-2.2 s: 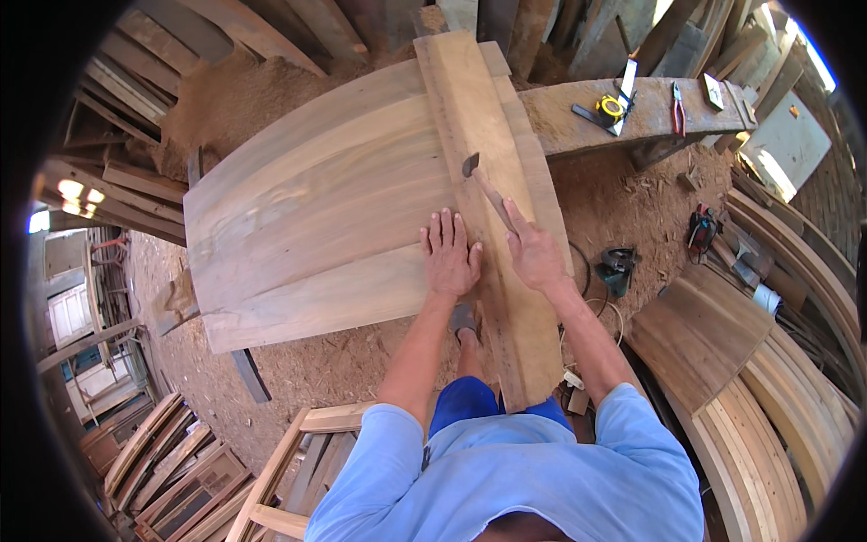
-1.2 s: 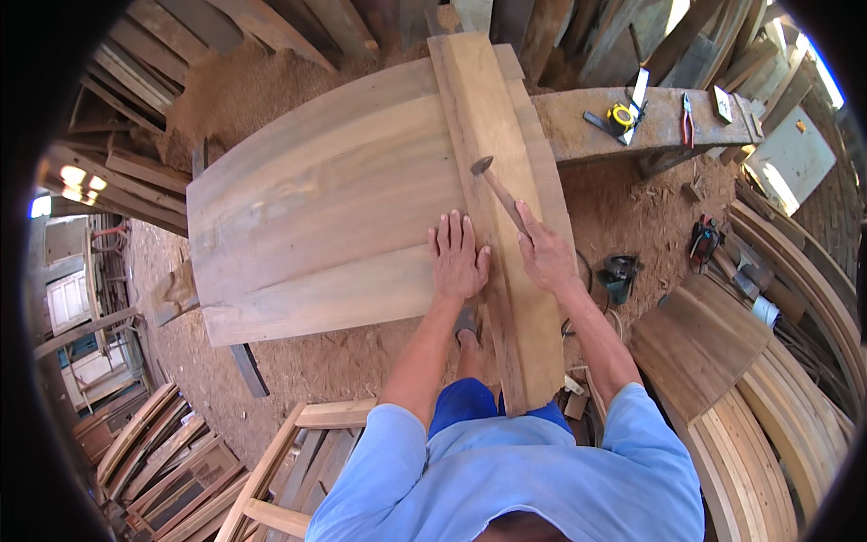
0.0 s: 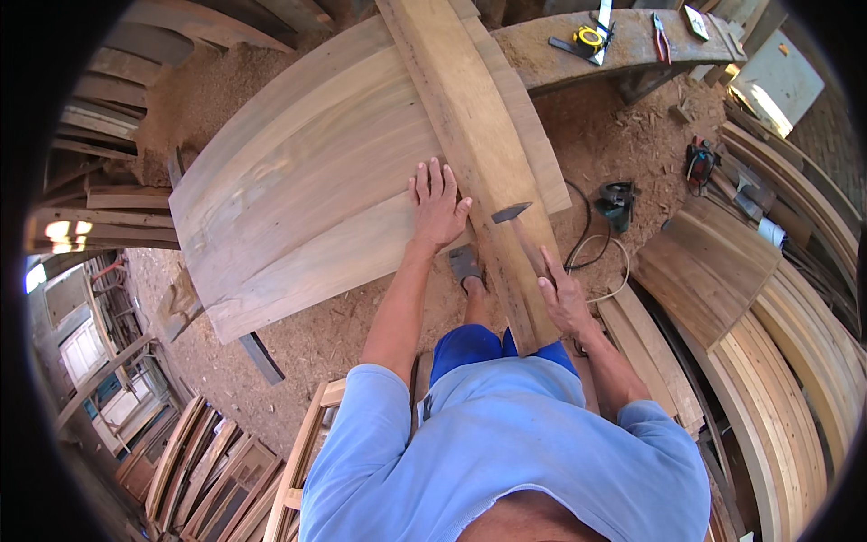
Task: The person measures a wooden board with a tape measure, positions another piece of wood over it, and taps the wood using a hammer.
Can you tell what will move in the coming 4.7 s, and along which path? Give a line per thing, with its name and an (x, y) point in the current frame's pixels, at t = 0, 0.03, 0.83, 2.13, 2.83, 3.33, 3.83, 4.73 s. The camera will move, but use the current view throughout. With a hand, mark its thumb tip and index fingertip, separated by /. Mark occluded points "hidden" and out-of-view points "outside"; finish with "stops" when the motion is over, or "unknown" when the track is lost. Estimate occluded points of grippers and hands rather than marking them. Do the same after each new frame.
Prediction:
wooden-handled hammer: (531, 253) (534, 254) (501, 273) (500, 263) (470, 165) (440, 37) (413, 31) (367, 93)
left hand: (468, 200)/(445, 167) (468, 200)/(446, 167) (476, 213)/(480, 172) unknown
right hand: (542, 283)/(544, 252) (542, 284)/(545, 254) (493, 296)/(510, 271) (493, 296)/(515, 267) (481, 218)/(494, 173) (452, 78)/(457, 44) (429, 51)/(425, 23) (387, 112)/(388, 87)

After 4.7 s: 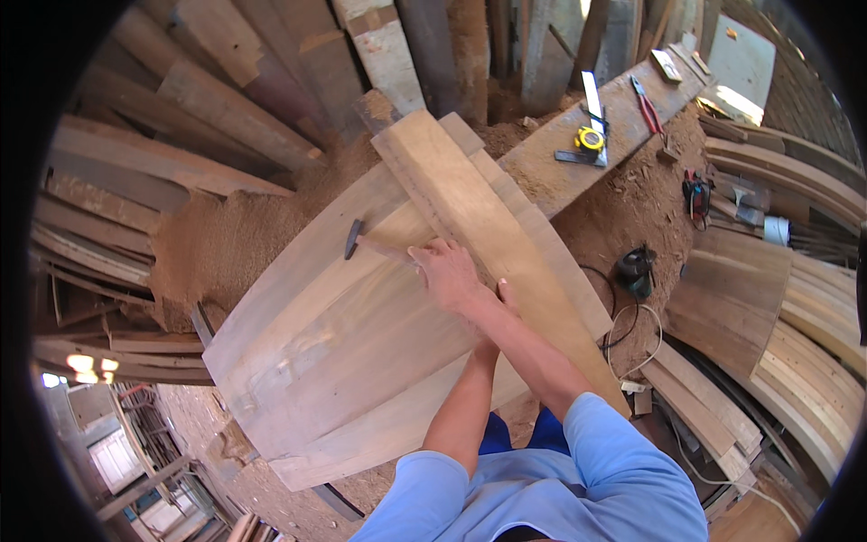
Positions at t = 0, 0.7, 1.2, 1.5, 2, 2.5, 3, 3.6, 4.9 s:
wooden-handled hammer: (396, 255) (403, 261) (403, 261) (403, 261) (403, 261) (403, 261) (398, 260) (403, 257) (448, 200)
long thick wooden plank: (500, 244) (463, 276) (452, 284) (461, 271) stops
left hand: (506, 283)/(468, 271) (483, 285)/(436, 269) (480, 280)/(432, 264) (486, 273)/(438, 256) (476, 295)/(451, 266) (480, 320)/(460, 293) (488, 328)/(468, 298) (491, 326)/(464, 294) (453, 241)/(416, 226)
right hand: (423, 275)/(416, 246) (557, 281)/(568, 283) (588, 304)/(592, 292) (663, 327)/(655, 318) (570, 374)/(571, 356) (444, 324)/(449, 293) (439, 305)/(437, 282) (435, 297)/(438, 290) (471, 239)/(468, 209)

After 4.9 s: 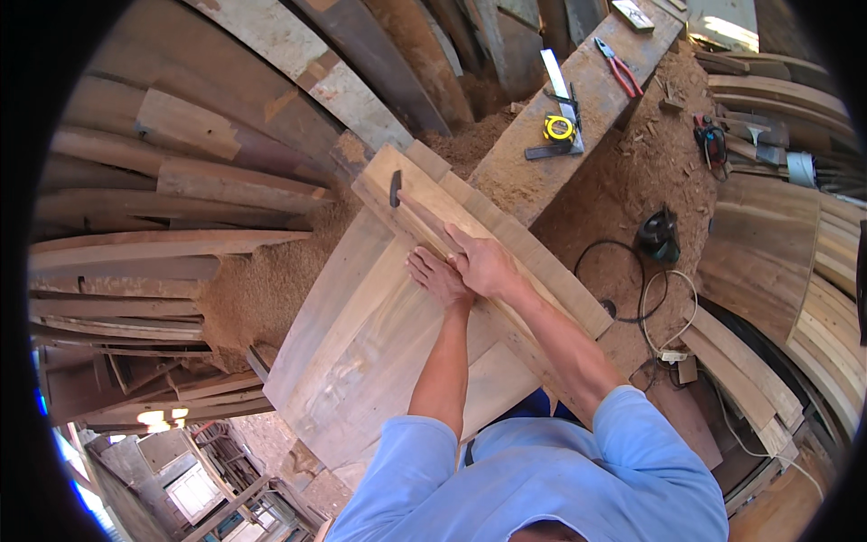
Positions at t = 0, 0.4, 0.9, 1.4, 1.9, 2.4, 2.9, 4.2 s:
wooden-handled hammer: (433, 224) (423, 234) (489, 283) (536, 354) (529, 388) (523, 396) (520, 393) (505, 397)
long thick wooden plank: (482, 260) (482, 260) (482, 260) (482, 260) (482, 260) (482, 260) (482, 260) (499, 270)
left hand: (454, 255)/(417, 248) (454, 248)/(419, 242) (446, 244)/(412, 235) (467, 264)/(435, 250) (477, 272)/(447, 256) unknown
right hand: (460, 258)/(453, 228) (464, 266)/(446, 239) (509, 336)/(515, 308) (553, 402)/(557, 384) (559, 423)/(559, 402) (543, 424)/(542, 405) (544, 423)/(540, 400) (586, 312)/(603, 297)

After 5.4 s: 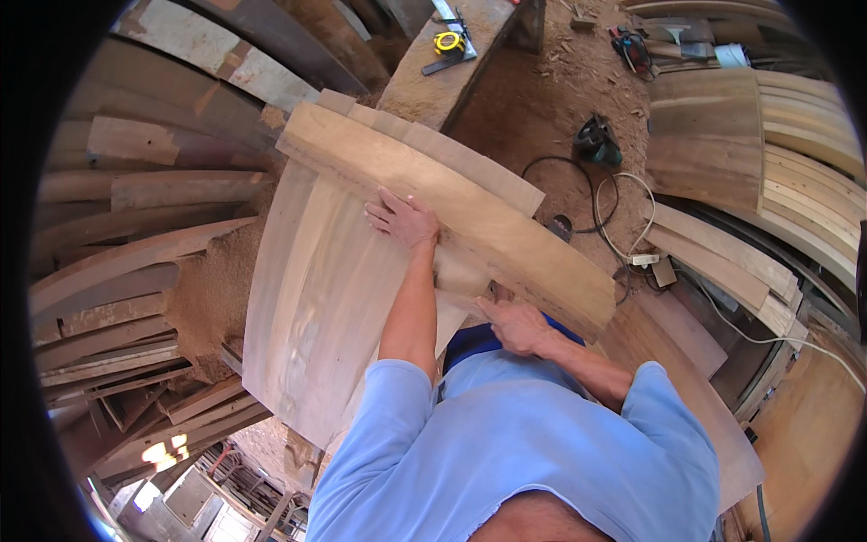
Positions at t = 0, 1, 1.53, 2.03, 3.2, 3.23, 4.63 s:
wooden-handled hammer: (466, 304) (478, 296) (484, 287) (472, 296) (478, 308) (478, 308) (461, 311)
left hand: (411, 197)/(378, 189) (416, 198)/(383, 190) (405, 211)/(375, 200) (396, 210)/(369, 198) (388, 208)/(361, 197) stops
right hand: (499, 324)/(484, 299) (496, 329)/(492, 298) (513, 312)/(510, 299) (498, 325)/(492, 298) (499, 333)/(494, 306) (501, 333)/(496, 306) (533, 230)/(536, 229)

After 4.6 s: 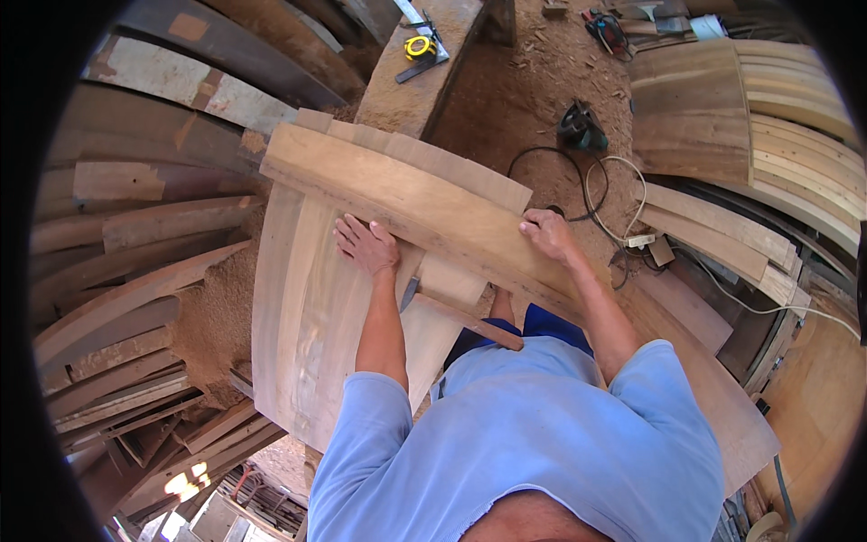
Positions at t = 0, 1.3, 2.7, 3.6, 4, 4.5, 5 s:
wooden-handled hammer: (461, 316) (412, 341) (402, 336) stops
left hand: (374, 223)/(345, 216) (377, 286)/(359, 267) (428, 218)/(388, 215) (411, 229)/(372, 225) (413, 231)/(376, 226) (417, 225)/(378, 222) (421, 223)/(381, 220)
right hand: (522, 227)/(526, 225) (521, 214)/(525, 205) (574, 232)/(577, 222) (599, 234)/(598, 226) (607, 255)/(610, 256) (557, 213)/(552, 207) (509, 205)/(507, 194)

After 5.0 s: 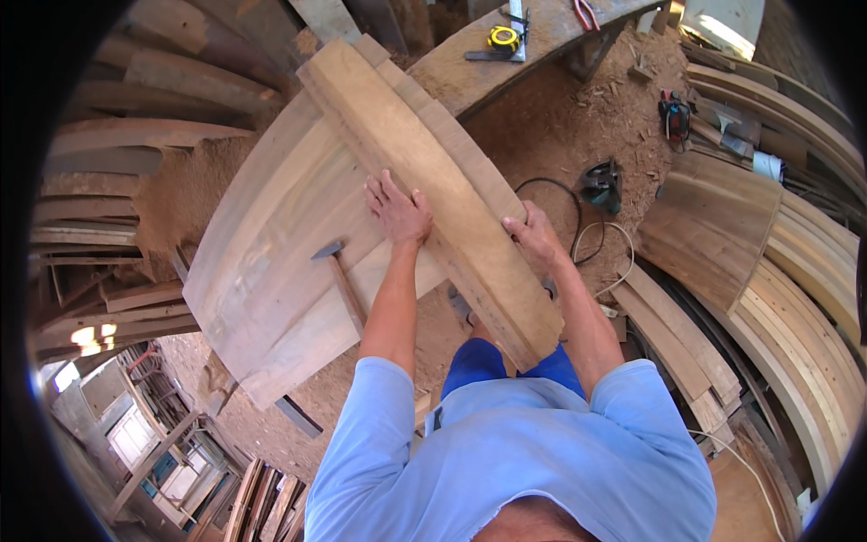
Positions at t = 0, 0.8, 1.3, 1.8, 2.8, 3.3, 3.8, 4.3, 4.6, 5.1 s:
wooden-handled hammer: (345, 290) (345, 290) (345, 290) (345, 290) (426, 313) (440, 306) (447, 305) (434, 323) (443, 315) (443, 309)
right hand: (503, 218)/(506, 207) (522, 243)/(531, 228) (513, 240)/(513, 243) (428, 308)/(426, 290) (438, 346)/(423, 310) (462, 341)/(453, 303) (465, 347)/(456, 309) (463, 349)/(452, 314) stops

